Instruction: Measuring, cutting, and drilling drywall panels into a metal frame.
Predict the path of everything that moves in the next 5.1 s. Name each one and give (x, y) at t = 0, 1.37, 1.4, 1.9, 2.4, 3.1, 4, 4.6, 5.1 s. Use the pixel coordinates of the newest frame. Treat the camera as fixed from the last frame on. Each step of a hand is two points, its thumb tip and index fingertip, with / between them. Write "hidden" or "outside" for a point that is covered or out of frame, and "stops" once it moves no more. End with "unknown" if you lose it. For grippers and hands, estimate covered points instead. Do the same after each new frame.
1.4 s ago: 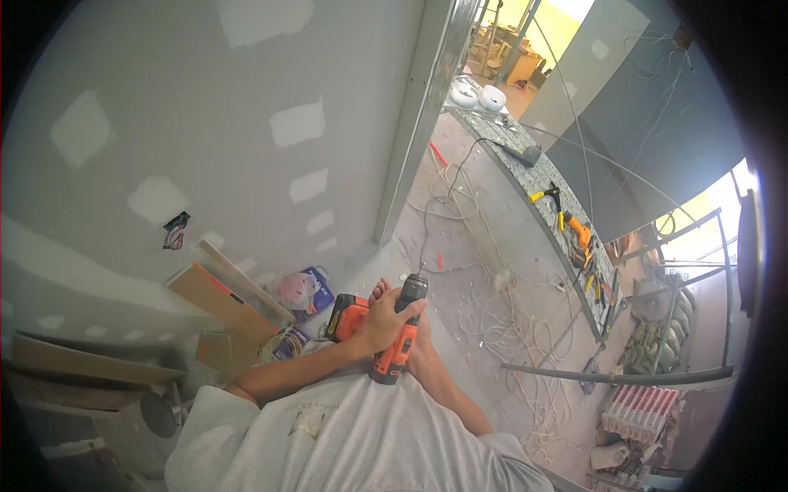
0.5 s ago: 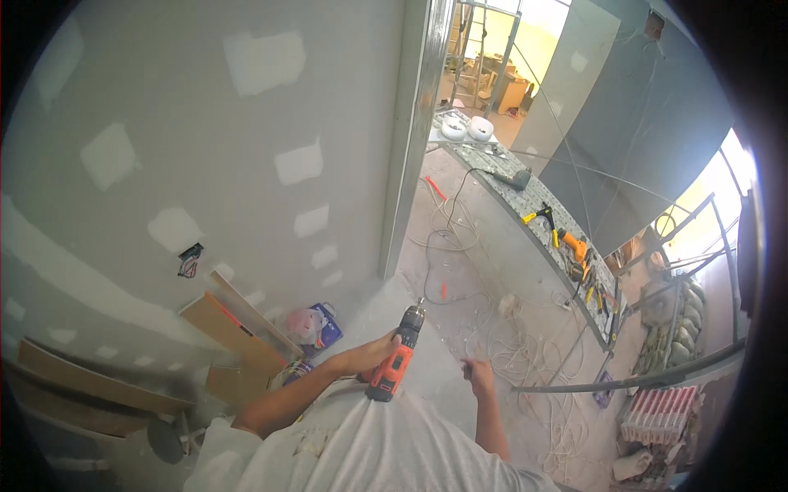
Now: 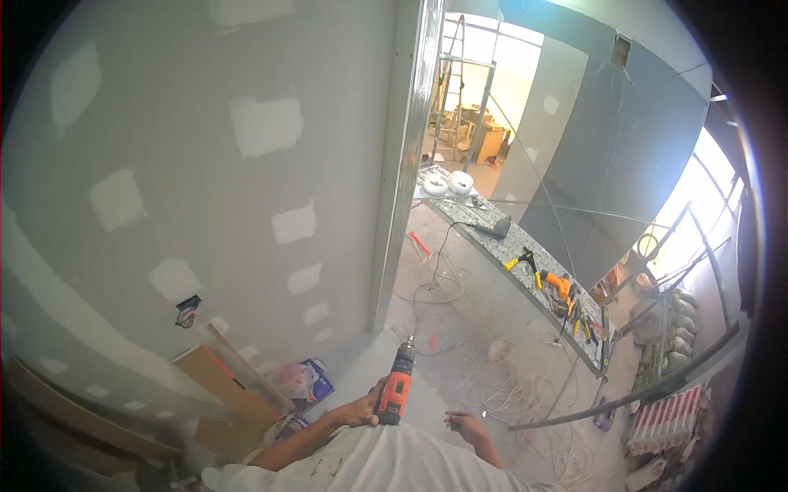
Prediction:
orange and black cordless drill: (395, 390) (321, 426) (322, 426) (316, 432) (290, 402) (327, 335) (404, 335) (400, 290) (437, 243)
handful of black screws: hidden hidden hidden hidden hidden (449, 391) (415, 423) (426, 373) (454, 329)
left hand: (375, 425)/(390, 377) (322, 444)/(317, 434) (321, 445)/(316, 435) (312, 451)/(309, 448) (295, 417)/(291, 412) (328, 354)/(327, 352) (410, 353)/(411, 347) (401, 310)/(402, 306) (441, 257)/(436, 261)
right hand: (452, 415)/(445, 416) (396, 427)/(392, 423) (396, 427)/(393, 425) (408, 443)/(403, 448) (378, 398)/(375, 402) (456, 384)/(450, 382) (418, 412)/(408, 410) (429, 365)/(424, 363) (456, 322)/(452, 320)

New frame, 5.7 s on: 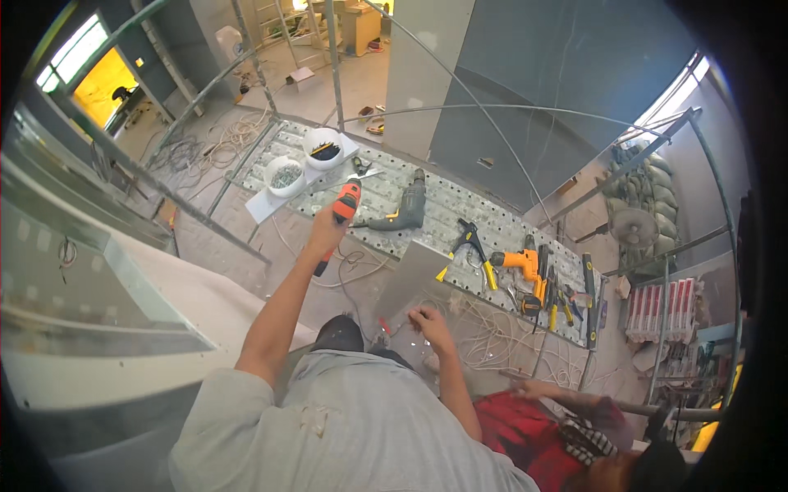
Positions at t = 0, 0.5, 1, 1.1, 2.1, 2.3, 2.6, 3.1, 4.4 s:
orange and black cordless drill: (346, 204) (373, 188) (380, 177) stops
left hand: (349, 218)/(345, 213) (365, 199)/(374, 179) (379, 187)/(378, 166) (378, 193)/(377, 168) (369, 212)/(372, 210) (368, 216)/(370, 213) (370, 213)/(371, 209) (372, 209)/(374, 205) (370, 172)/(374, 169)
right hand: (410, 314)/(407, 319) (383, 236)/(382, 242) (380, 220)/(386, 211) (377, 222)/(382, 210) (379, 216)/(380, 210) (379, 218)/(378, 214) (383, 218)/(383, 214) (395, 216)/(401, 213) (393, 224)/(396, 220)

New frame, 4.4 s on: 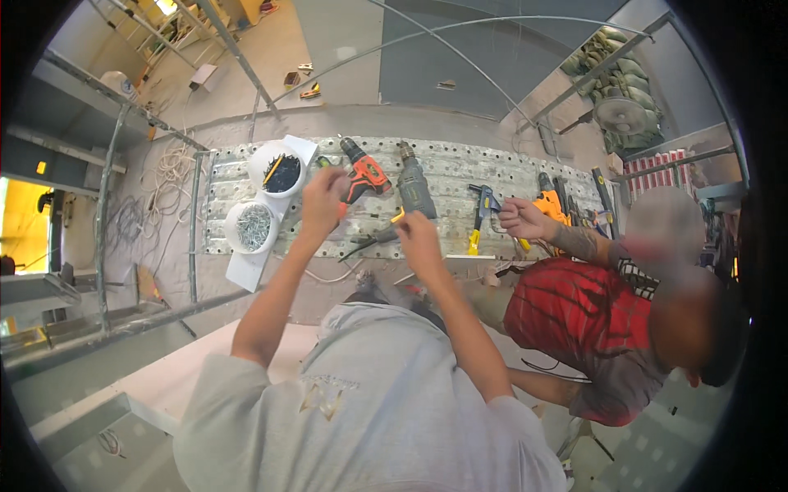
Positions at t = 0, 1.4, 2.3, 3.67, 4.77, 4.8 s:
long narrow drywall strip: (458, 262) (458, 262) (451, 262) (343, 450) (283, 326) (271, 325)
left hand: (351, 185)/(353, 177) (308, 316)/(302, 314) (452, 272)/(451, 254) outside (414, 430)/(403, 411) (406, 425)/(398, 407)
right hand: (403, 230)/(405, 225) (390, 219)/(393, 211) (527, 233)/(531, 224) (375, 310)/(380, 332) (176, 266)/(197, 308) (151, 272)/(175, 317)

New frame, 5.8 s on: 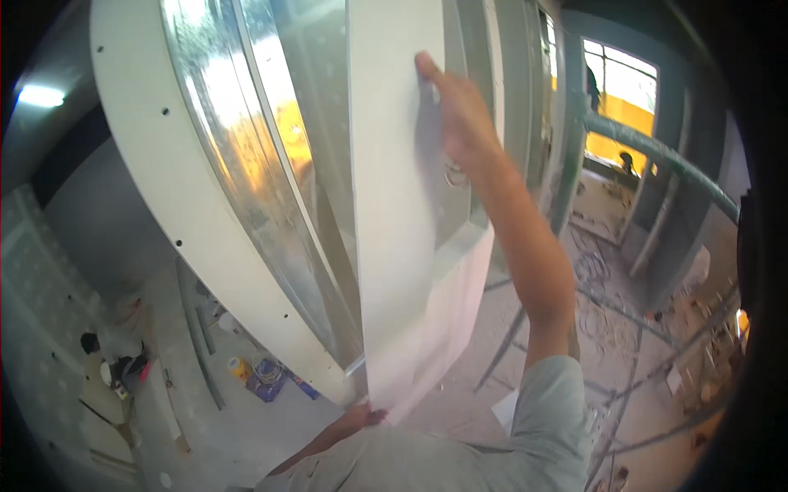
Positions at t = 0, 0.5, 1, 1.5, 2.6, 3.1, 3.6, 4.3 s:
long narrow drywall strip: (396, 209) (310, 146) (259, 121) (251, 117) (285, 205) (251, 225) (236, 175) (223, 126)
left hand: (370, 399)/(383, 403) (390, 403)/(381, 390) (360, 346)/(340, 322) (361, 347)/(341, 318) (347, 363)/(348, 328) (341, 361)/(340, 331) (339, 248)/(345, 190) unknown
right hand: (421, 58)/(412, 75) outside/(305, 26) outside outside outside (361, 341)/(361, 301) (362, 353)/(365, 317) (355, 354)/(355, 325)

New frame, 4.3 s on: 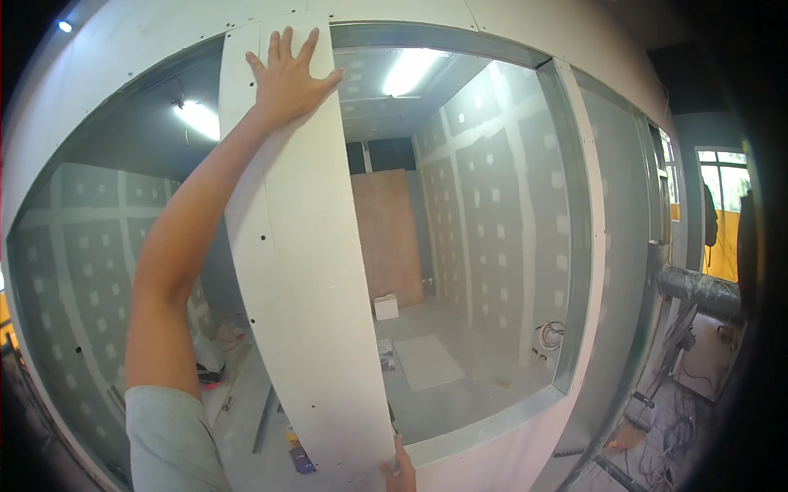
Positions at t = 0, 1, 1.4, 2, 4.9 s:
long narrow drywall strip: (318, 246) (328, 243) (332, 243) (335, 239) hidden
left hand: (339, 73)/(312, 29) (347, 72)/(321, 28) (342, 76)/(335, 34) (349, 77)/(333, 35) unknown
right hand: (382, 466)/(397, 444) (372, 446)/(392, 416) (396, 427)/(394, 414) (407, 426)/(395, 417) unknown

